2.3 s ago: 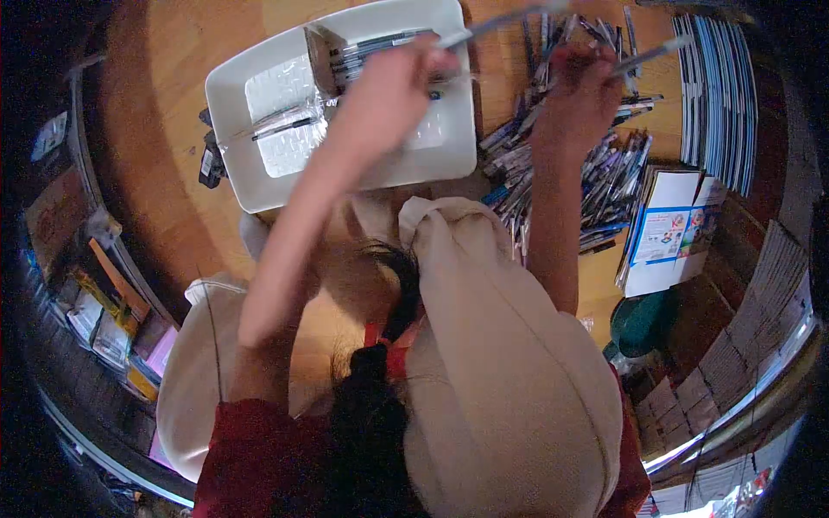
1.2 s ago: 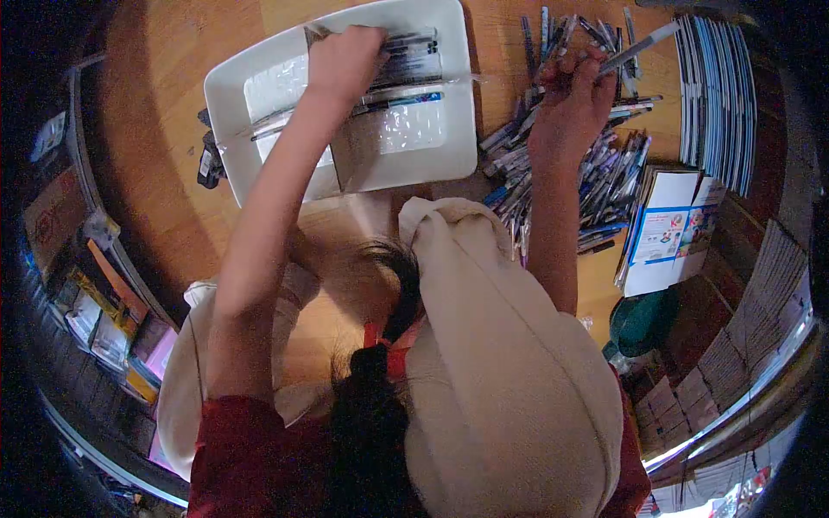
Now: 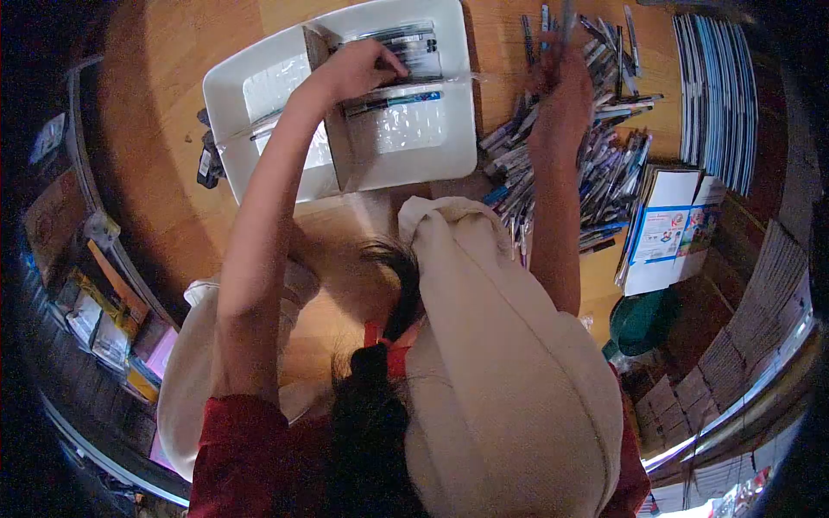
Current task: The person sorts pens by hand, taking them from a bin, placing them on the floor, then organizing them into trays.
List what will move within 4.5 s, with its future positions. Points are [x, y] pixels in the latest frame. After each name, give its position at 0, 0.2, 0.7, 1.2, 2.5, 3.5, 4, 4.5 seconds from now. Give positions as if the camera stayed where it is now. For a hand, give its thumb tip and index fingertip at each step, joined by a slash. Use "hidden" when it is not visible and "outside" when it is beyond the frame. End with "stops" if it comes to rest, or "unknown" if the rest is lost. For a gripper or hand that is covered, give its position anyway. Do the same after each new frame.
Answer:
grey gel pen: [566, 26] [469, 32] [388, 46] hidden hidden hidden hidden hidden
cream pen with black cap: hidden hidden hidden [621, 60] [401, 143] [395, 116] stops
grey pen with clear cap: hidden hidden hidden hidden [497, 145] [498, 133] [467, 133] [402, 42]
left hand: [394, 77]/[405, 71] [392, 79]/[400, 77] [357, 60]/[368, 59] [365, 68]/[376, 74] [371, 176]/[372, 171] [399, 158]/[390, 142] [404, 154]/[406, 144] [341, 51]/[357, 33]
right hand: [567, 49]/[543, 44] [487, 42]/[486, 34] [406, 60]/[403, 54] [601, 91]/[616, 96] [506, 124]/[498, 140] [520, 114]/[508, 122] [477, 119]/[470, 126] [494, 112]/[495, 101]

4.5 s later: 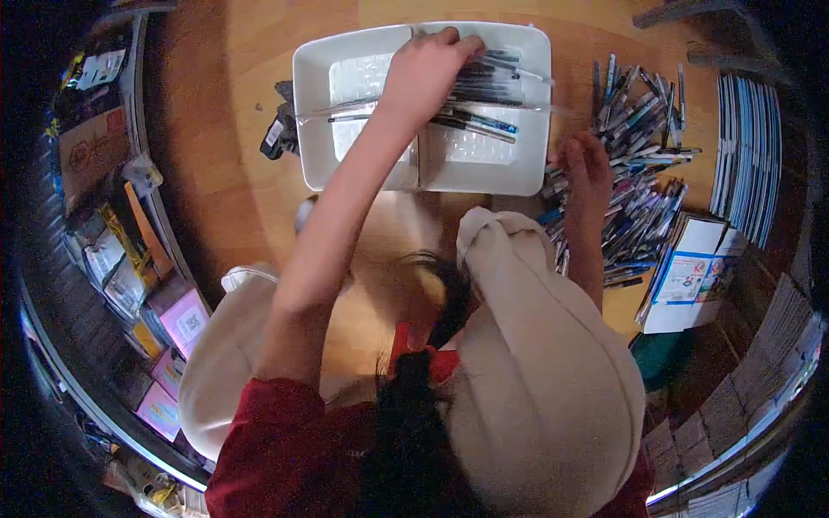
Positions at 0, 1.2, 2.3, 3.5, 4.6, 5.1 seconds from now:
grey pen with clear cap: [505, 66] [494, 93] hidden hidden hidden hidden
clear pen with dark grip: hidden hidden [435, 152] [368, 111] stops
clear pen with black cap: hidden hidden [532, 151] [488, 154] [374, 121] [369, 119]
left hand: [452, 60]/[469, 47] [509, 161]/[519, 157] [402, 170]/[404, 148] [380, 143]/[381, 134] [367, 135]/[369, 123] [372, 139]/[375, 125]
right hand: [572, 143]/[571, 134] [608, 197]/[618, 201] [525, 134]/[506, 124] [478, 155]/[475, 143] [473, 140]/[465, 137] [567, 166]/[570, 155]

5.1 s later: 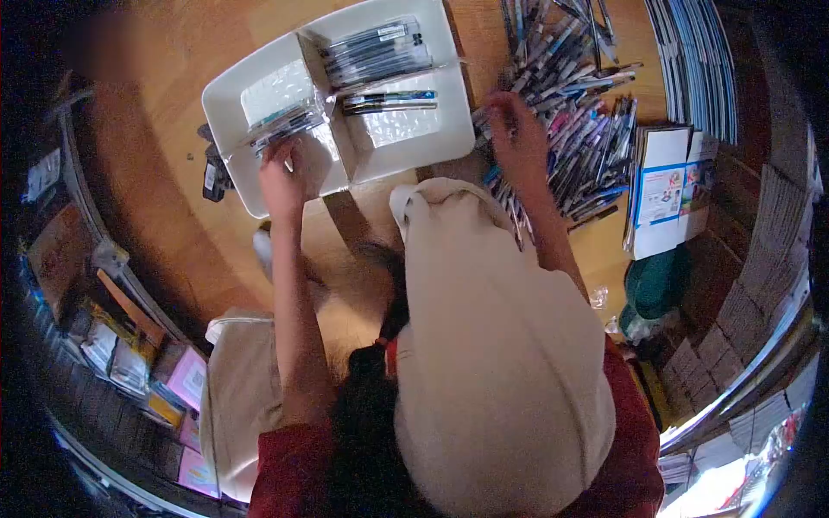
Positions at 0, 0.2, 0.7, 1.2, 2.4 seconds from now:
white translucent pen: hidden hidden [502, 87] [352, 137] [279, 177]
left hand: [294, 152]/[293, 138] [294, 154]/[294, 140] [290, 139]/[300, 128] [311, 174]/[316, 155] [255, 193]/[263, 176]
right hand: [491, 113]/[492, 101] [521, 137]/[520, 115] [492, 99]/[495, 86] [380, 127]/[375, 105] [422, 143]/[416, 137]

